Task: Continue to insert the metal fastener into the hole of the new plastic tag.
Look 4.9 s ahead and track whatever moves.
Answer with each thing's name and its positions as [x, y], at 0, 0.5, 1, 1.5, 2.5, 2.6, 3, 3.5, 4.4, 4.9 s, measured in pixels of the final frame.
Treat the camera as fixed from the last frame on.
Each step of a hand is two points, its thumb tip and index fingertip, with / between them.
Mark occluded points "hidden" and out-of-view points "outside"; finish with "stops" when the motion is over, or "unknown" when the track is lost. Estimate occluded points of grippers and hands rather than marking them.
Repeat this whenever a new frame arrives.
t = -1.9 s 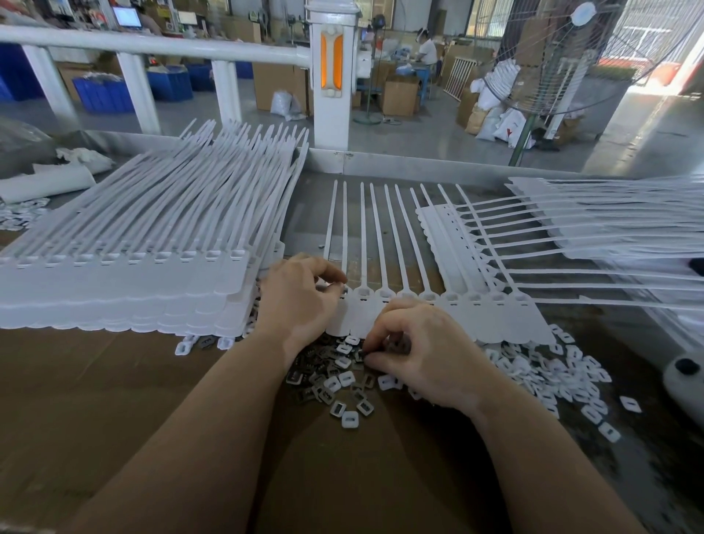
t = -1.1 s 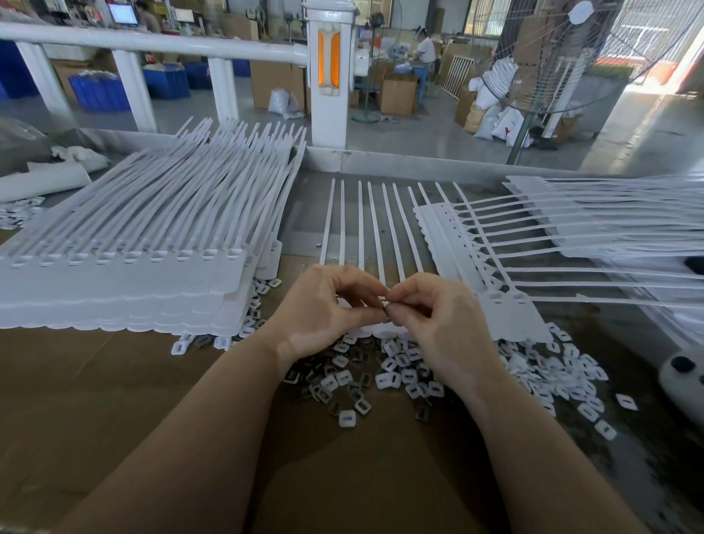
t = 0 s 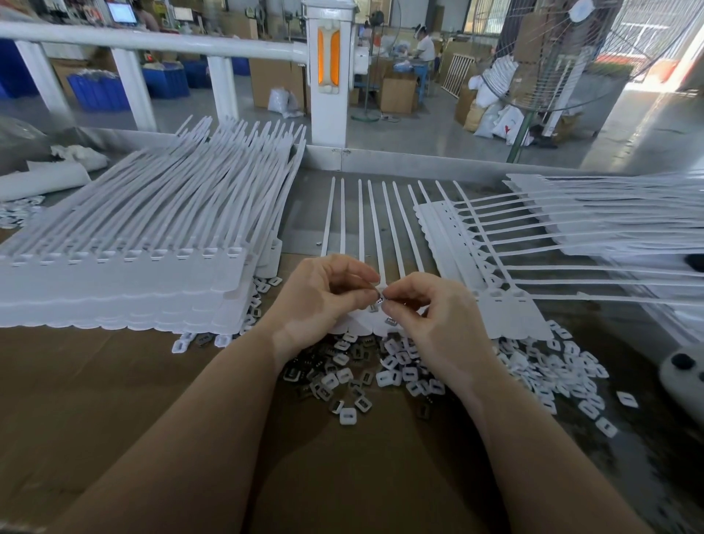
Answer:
small metal fastener: [380, 296] [382, 293] [362, 278] [364, 285] [361, 288] [361, 288] [362, 289] hidden hidden hidden
left hand: [378, 297]/[381, 281] [382, 297]/[391, 286] [361, 274]/[367, 271] [364, 277]/[365, 281] [348, 273]/[365, 277] [349, 274]/[365, 280] [347, 277]/[366, 285] [381, 306]/[384, 300] [378, 309]/[385, 301] [380, 309]/[385, 306]
right hand: [379, 299]/[376, 294] [385, 295]/[381, 295] [399, 293]/[395, 293] [397, 296]/[393, 295] [399, 297]/[393, 295] [399, 297]/[393, 295] [398, 296]/[394, 297] [397, 296]/[393, 297] [387, 313]/[387, 316] [383, 316]/[386, 319]

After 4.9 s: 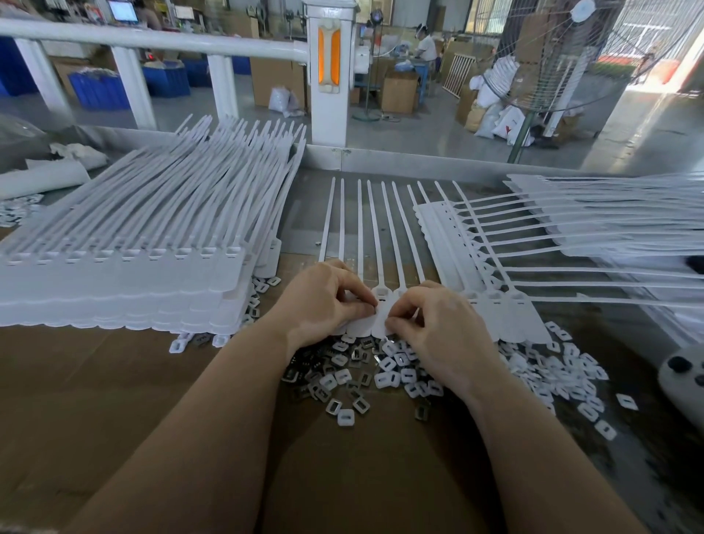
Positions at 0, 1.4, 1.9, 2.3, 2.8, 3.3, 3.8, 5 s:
small metal fastener: [375, 306] [381, 305] [378, 293] [370, 287] [369, 293] [367, 295] [367, 295] hidden
left hand: [378, 310]/[383, 307] [376, 302]/[386, 300] [378, 291]/[381, 291] [368, 282]/[375, 282] [365, 283]/[373, 283] [349, 286]/[373, 295] [353, 285]/[375, 295] [376, 314]/[378, 309]
right hand: [381, 317]/[384, 321] [382, 298]/[380, 304] [415, 285]/[404, 273] [409, 296]/[396, 290] [406, 295]/[393, 289] [405, 295]/[393, 288] [405, 296]/[393, 288] [381, 310]/[371, 304]

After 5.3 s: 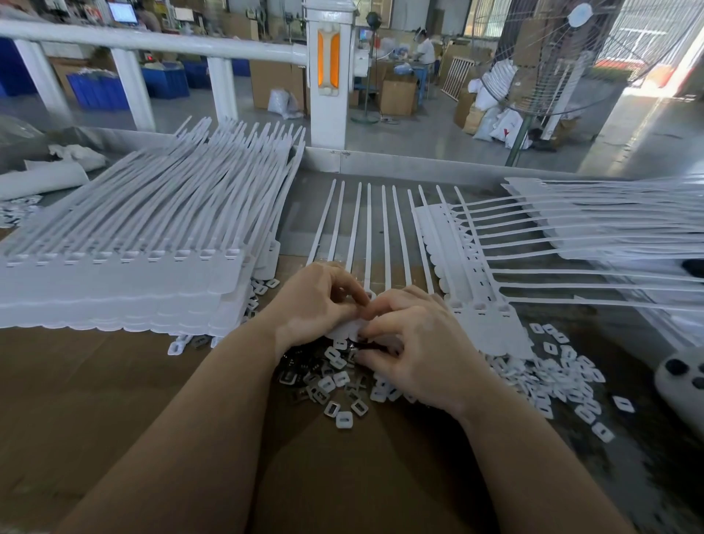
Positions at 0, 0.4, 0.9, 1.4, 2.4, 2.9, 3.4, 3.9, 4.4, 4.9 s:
small metal fastener: hidden hidden [354, 350] [373, 314] [389, 298] [385, 301] [384, 298] [384, 298] [387, 305] [387, 305]
left hand: [371, 310]/[375, 308] [362, 303]/[374, 302] [367, 304]/[375, 302] [367, 305]/[374, 304] [385, 306]/[386, 299] [386, 308]/[386, 301] [384, 307]/[384, 301] [384, 307]/[386, 301] [369, 306]/[379, 301] [369, 306]/[381, 301]
right hand: [350, 351]/[352, 338] [354, 358]/[354, 359] [349, 357]/[350, 355] [373, 309]/[372, 315] [396, 291]/[396, 296] [395, 291]/[387, 293] [391, 298]/[384, 296] [404, 305]/[387, 296] [361, 355]/[364, 348] [381, 325]/[385, 324]

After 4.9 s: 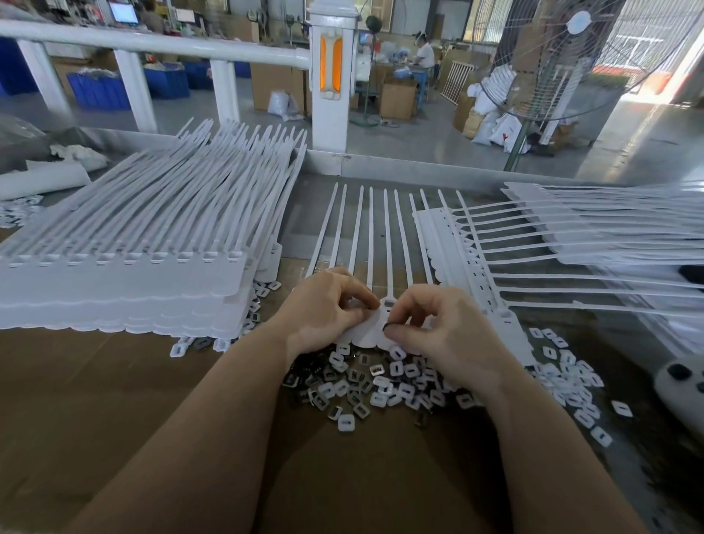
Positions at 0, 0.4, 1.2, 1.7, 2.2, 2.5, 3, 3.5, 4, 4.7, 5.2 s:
small metal fastener: [386, 326] [390, 321] [406, 304] [404, 302] [403, 302] [415, 307] [414, 312] [418, 301] [405, 294] [395, 295] [394, 299]
left hand: [371, 309]/[383, 304] [374, 307]/[385, 298] [387, 318]/[387, 315] [385, 305]/[391, 300] [397, 303]/[397, 301] [387, 299]/[386, 304] [390, 304]/[387, 310] [400, 335]/[395, 329] [404, 312]/[402, 313] [392, 298]/[392, 304] [392, 295]/[395, 303]
right hand: [383, 329]/[388, 328] [391, 317]/[381, 317] [410, 299]/[399, 299] [410, 297]/[399, 294] [411, 298]/[401, 294] [424, 298]/[412, 293] [420, 304]/[409, 302] [425, 295]/[410, 291] [407, 292]/[398, 291] [403, 295]/[398, 283] [399, 293]/[393, 285]

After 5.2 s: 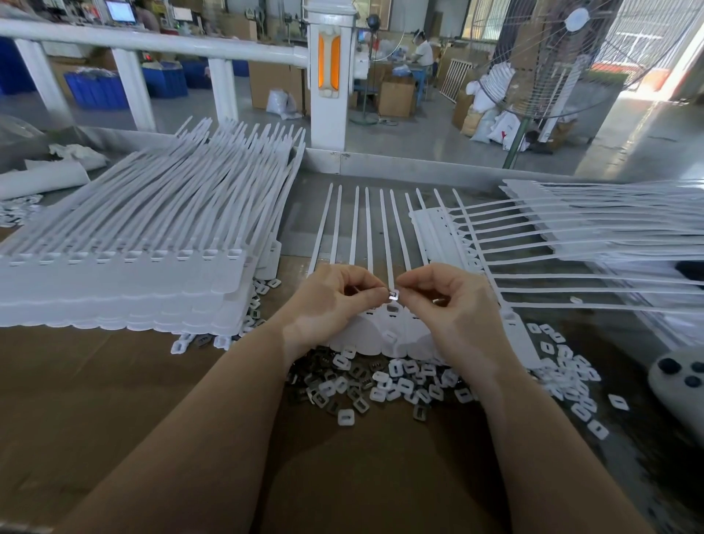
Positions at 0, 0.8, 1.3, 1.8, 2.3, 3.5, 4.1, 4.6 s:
small metal fastener: [394, 295] [396, 300] [393, 299] [419, 306] [414, 309] stops
small metal fastener: hidden hidden hidden hidden hidden [383, 365] [397, 298] [400, 301]
left hand: [392, 291]/[394, 299] [396, 295]/[392, 305] [392, 293]/[393, 300] [391, 294]/[397, 291] [390, 297]/[398, 294] [386, 371]/[400, 362] [396, 308]/[398, 302] [403, 304]/[406, 297]
right hand: [399, 289]/[392, 281] [421, 285]/[412, 277] [396, 291]/[390, 293] [422, 289]/[416, 295] [417, 294]/[412, 296] [436, 295]/[418, 296] [401, 292]/[388, 287] [402, 301]/[398, 289]

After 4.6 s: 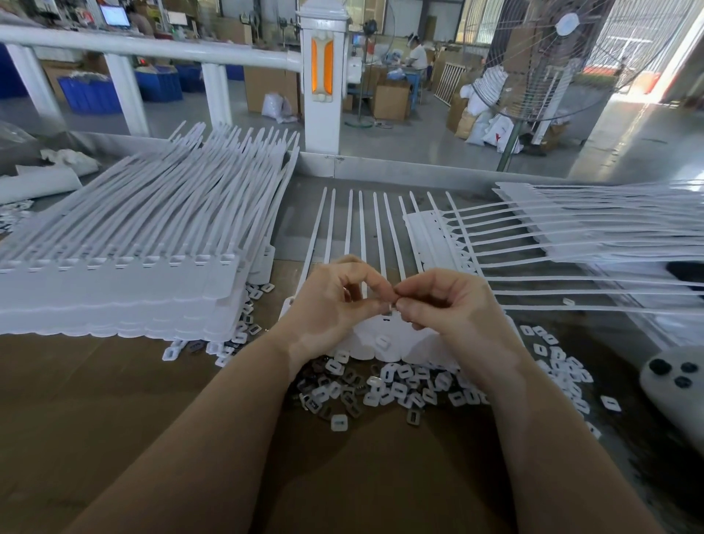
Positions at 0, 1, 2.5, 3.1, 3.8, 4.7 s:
small metal fastener: [393, 304] [430, 309] stops
left hand: [396, 308]/[398, 300] [391, 316]/[396, 310] [392, 315]/[397, 311] [387, 362]/[396, 357] [384, 386]/[396, 374] [441, 382]/[433, 386]
right hand: [395, 304]/[391, 293] [434, 302]/[421, 298] [452, 305]/[429, 305] [455, 300]/[436, 295] [455, 293]/[431, 293] [455, 290]/[430, 290]

